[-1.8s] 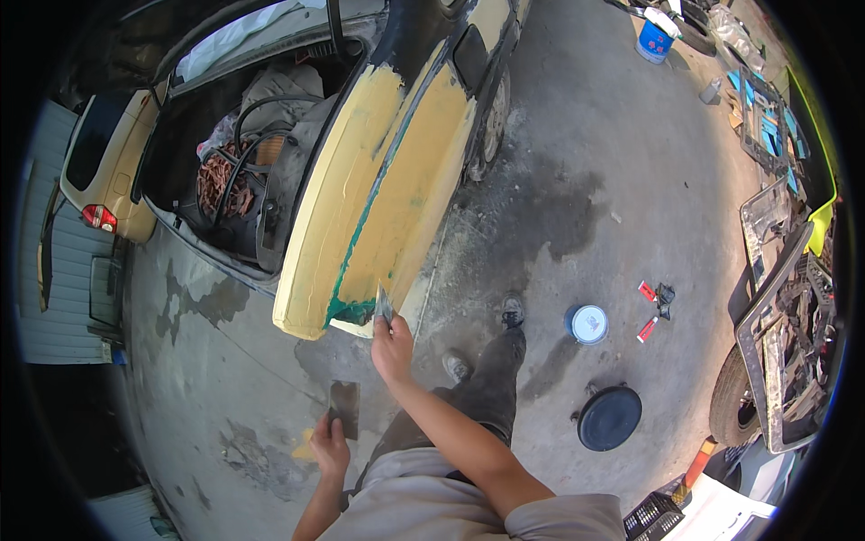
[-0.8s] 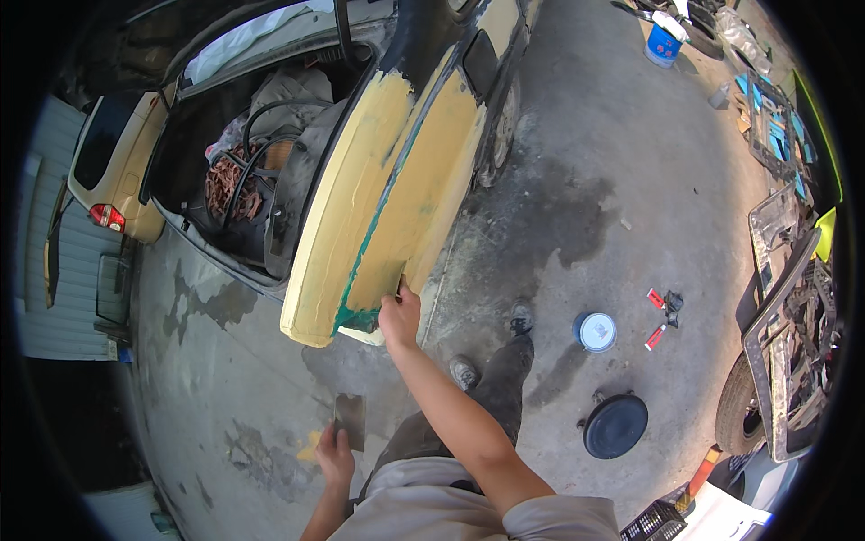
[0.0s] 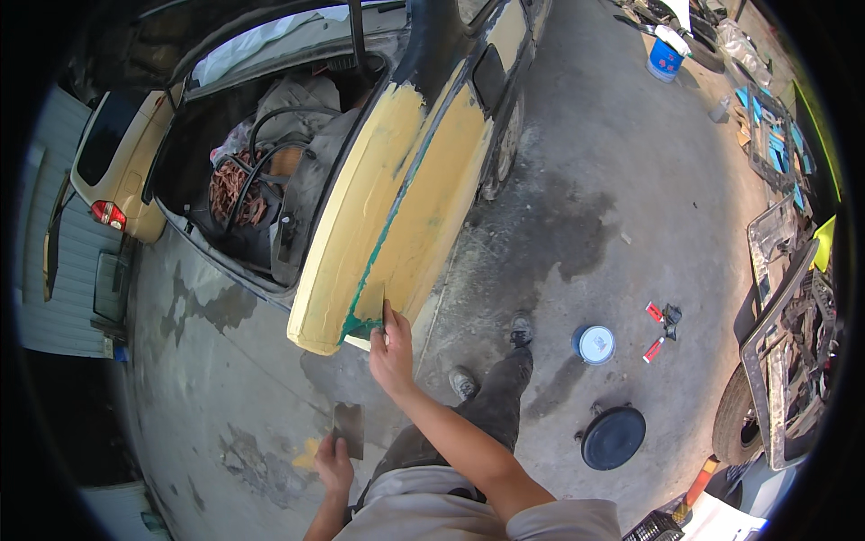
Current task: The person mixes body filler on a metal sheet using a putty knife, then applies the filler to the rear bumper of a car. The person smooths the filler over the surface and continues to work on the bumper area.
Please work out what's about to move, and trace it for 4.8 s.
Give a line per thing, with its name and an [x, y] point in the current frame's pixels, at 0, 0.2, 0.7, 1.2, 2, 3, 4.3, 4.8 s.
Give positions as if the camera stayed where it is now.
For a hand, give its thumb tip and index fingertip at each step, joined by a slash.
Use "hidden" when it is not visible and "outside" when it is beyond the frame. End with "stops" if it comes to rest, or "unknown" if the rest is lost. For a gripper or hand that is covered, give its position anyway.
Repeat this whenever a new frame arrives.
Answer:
rectangular metal filler scraper: [349, 429] [345, 430] [350, 429] [359, 413] [378, 421] [374, 390] [346, 429] [346, 433]
rectangular metal filler scraper: [385, 315] [410, 317] [367, 342] [392, 413] [394, 419] [392, 404] [388, 342] [369, 347]
left hand: [340, 440]/[337, 434] [337, 441]/[333, 433] [342, 440]/[338, 435] [346, 425]/[348, 414] [386, 452]/[371, 433] [369, 411]/[360, 395] [343, 446]/[336, 436] [343, 449]/[336, 439]
right hand: [384, 329]/[387, 307] [404, 329]/[402, 320] [361, 353]/[371, 327] [399, 415]/[390, 411] [391, 402]/[383, 386] [403, 405]/[398, 398] [390, 359]/[377, 339] [365, 362]/[355, 342]

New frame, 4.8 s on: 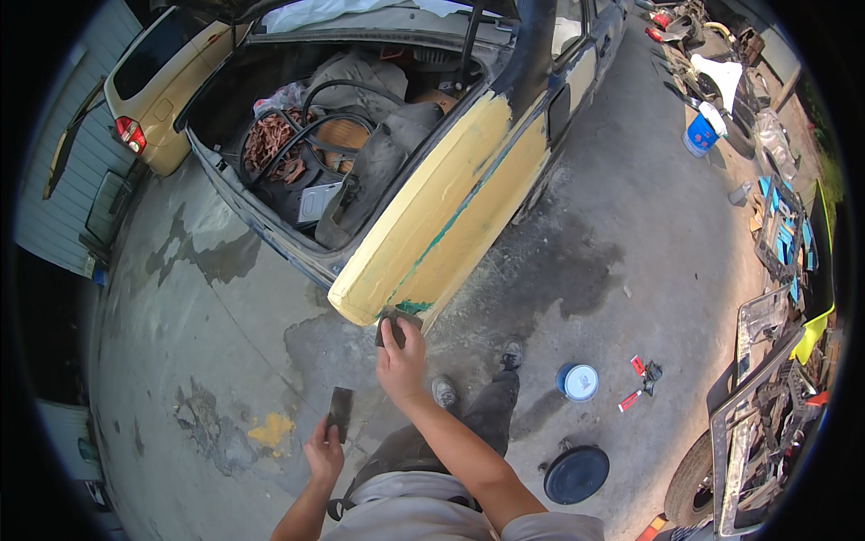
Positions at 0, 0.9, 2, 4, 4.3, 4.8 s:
rectangular metal filler scraper: [339, 413] [428, 372] [626, 422] [609, 374] [614, 398] [610, 395]
rectangular metal filler scraper: [396, 329] [512, 375] [652, 391] [619, 371] [617, 382] [621, 391]
left hand: [333, 428]/[327, 416] [400, 382]/[406, 372] [610, 417]/[616, 411] [603, 388]/[598, 378] [613, 410]/[614, 400] [606, 406]/[608, 395]
right hand: [386, 343]/[386, 320] [519, 377]/[511, 380] [657, 386]/[645, 373] [629, 361]/[623, 358] [624, 374]/[618, 371] [626, 383]/[622, 381]

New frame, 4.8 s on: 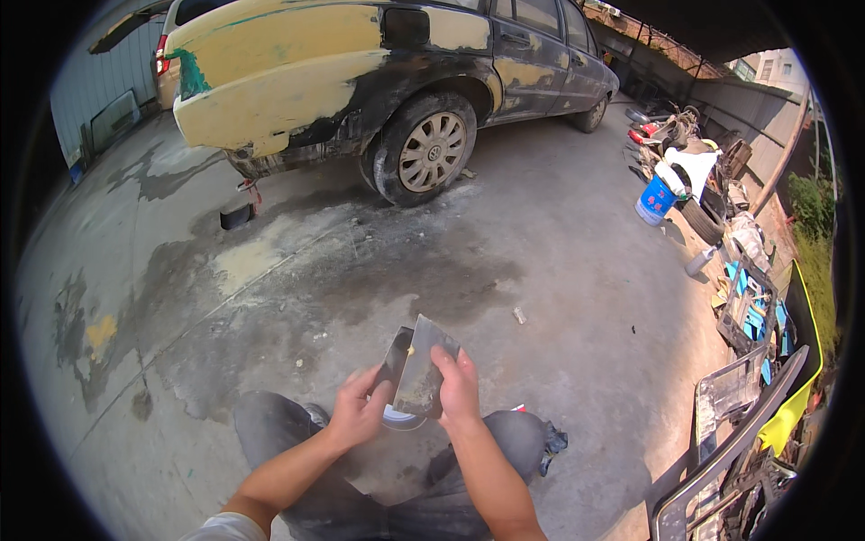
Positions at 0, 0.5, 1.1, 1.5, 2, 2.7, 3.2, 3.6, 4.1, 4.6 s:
rectangular metal filler scraper: [395, 362] [389, 361] [385, 366] [382, 369] [367, 356] hidden hidden [370, 388] [363, 395] [355, 402]
rectangular metal filler scraper: [424, 367] [415, 375] [422, 374] [417, 369] [419, 369] [410, 377] [390, 388] [391, 388] [381, 396] [395, 381]
left hand: [384, 386]/[391, 361] [392, 404]/[385, 369] [395, 421]/[401, 400] [385, 403]/[383, 383] [374, 392]/[372, 371] [394, 416]/[400, 396] [361, 357]/[390, 372] [375, 376]/[397, 386] [386, 390]/[400, 397] [371, 381]/[393, 387]
right hand: [436, 347]/[429, 343] [427, 358]/[422, 356] [437, 352]/[425, 350] [435, 350]/[426, 347] [435, 351]/[425, 347] [423, 358]/[416, 353] [396, 368]/[390, 363] [400, 366]/[394, 362] [382, 379]/[379, 371] [405, 363]/[403, 361]

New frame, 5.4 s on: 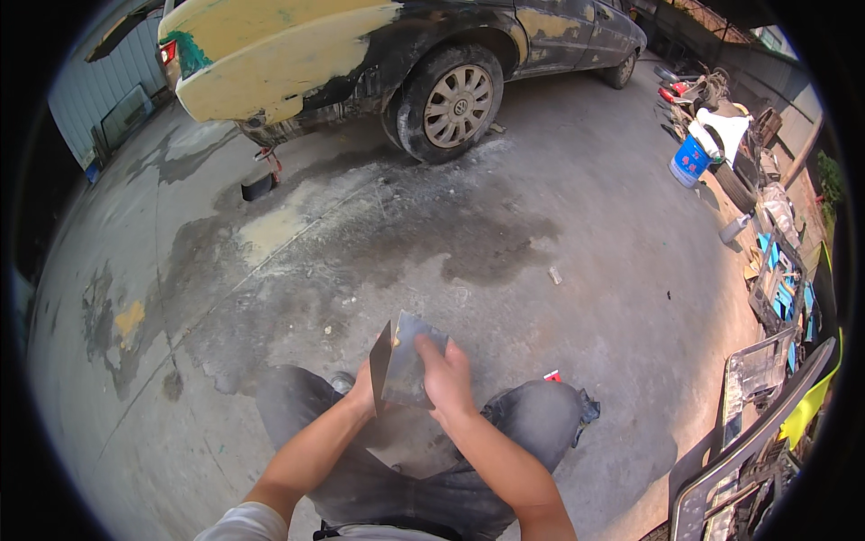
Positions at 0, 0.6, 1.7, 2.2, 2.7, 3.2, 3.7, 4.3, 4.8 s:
rectangular metal filler scraper: [380, 362] hidden [423, 350] [391, 336] [409, 354] [437, 372] [446, 402] [412, 353] [400, 360]
rectangular metal filler scraper: [414, 358] [427, 360] [470, 314] [429, 357] [458, 343] [464, 394] [461, 354] [463, 372] [471, 323]
left hand: [386, 335]/[412, 334] [407, 337]/[436, 353] [414, 355]/[410, 353] [386, 340]/[387, 343] [401, 362]/[406, 360] [425, 362]/[437, 369] [438, 396]/[439, 394] [406, 348]/[414, 351] [396, 352]/[390, 363]
right hand: [421, 340]/[415, 336] [437, 336]/[430, 328] [494, 330]/[478, 312] [440, 347]/[429, 339] [478, 320]/[461, 330] [449, 339]/[431, 340] [461, 330]/[436, 327] [452, 343]/[427, 352] [485, 317]/[476, 308]

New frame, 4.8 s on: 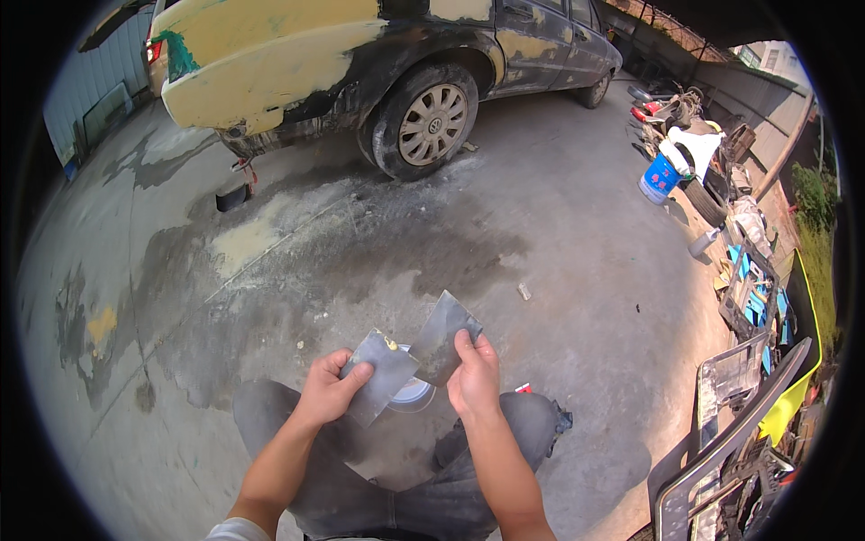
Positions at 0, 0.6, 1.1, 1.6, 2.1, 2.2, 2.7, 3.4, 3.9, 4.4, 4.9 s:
rectangular metal filler scraper: [377, 373] [388, 376] [348, 332] [375, 344] [370, 355] [369, 356] [374, 356] [353, 335] [368, 349] [354, 340] [371, 359]
rectangular metal filler scraper: [445, 337] [420, 354] [443, 331] [444, 336] [430, 363] [428, 363] [424, 357] [413, 388] [415, 363] [430, 342] [417, 362]
left hand: [373, 365]/[367, 377] [381, 370]/[378, 371] [320, 322]/[334, 333] [385, 353]/[386, 345] [378, 354]/[388, 358] [377, 355]/[387, 357] [385, 359]/[390, 362] [364, 338]/[372, 342] [378, 349]/[383, 354] [364, 341]/[370, 345] [381, 362]/[386, 365]
right hand: [459, 331]/[450, 323] [428, 366]/[420, 352] [459, 338]/[447, 330] [439, 341]/[431, 328] [414, 365]/[415, 348] [413, 366]/[414, 348] [405, 373]/[401, 374] [409, 380]/[409, 397] [406, 373]/[411, 353] [445, 343]/[425, 343] [406, 377]/[404, 355]

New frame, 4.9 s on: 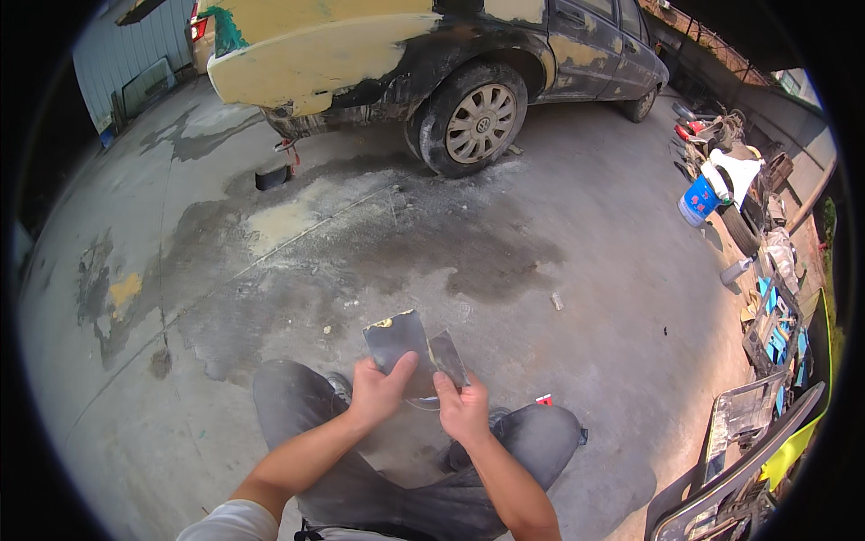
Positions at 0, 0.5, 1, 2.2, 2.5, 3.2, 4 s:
rectangular metal filler scraper: [401, 353] [382, 323] [397, 343] [398, 322] [408, 334] [374, 303] [371, 305]
rectangular metal filler scraper: [447, 361] [458, 345] [446, 357] [502, 339] [493, 361] [473, 352] [489, 333]
left hand: [412, 357]/[416, 361] [390, 326]/[398, 332] [404, 344]/[409, 349] [406, 331]/[413, 328] [418, 340]/[422, 339] [382, 311]/[386, 308] [361, 309]/[373, 307]
right hand: [435, 375]/[435, 353] [460, 351]/[452, 350] [438, 369]/[431, 370] [483, 340]/[491, 317] [463, 356]/[469, 331] [462, 363]/[508, 317] [484, 350]/[473, 363]

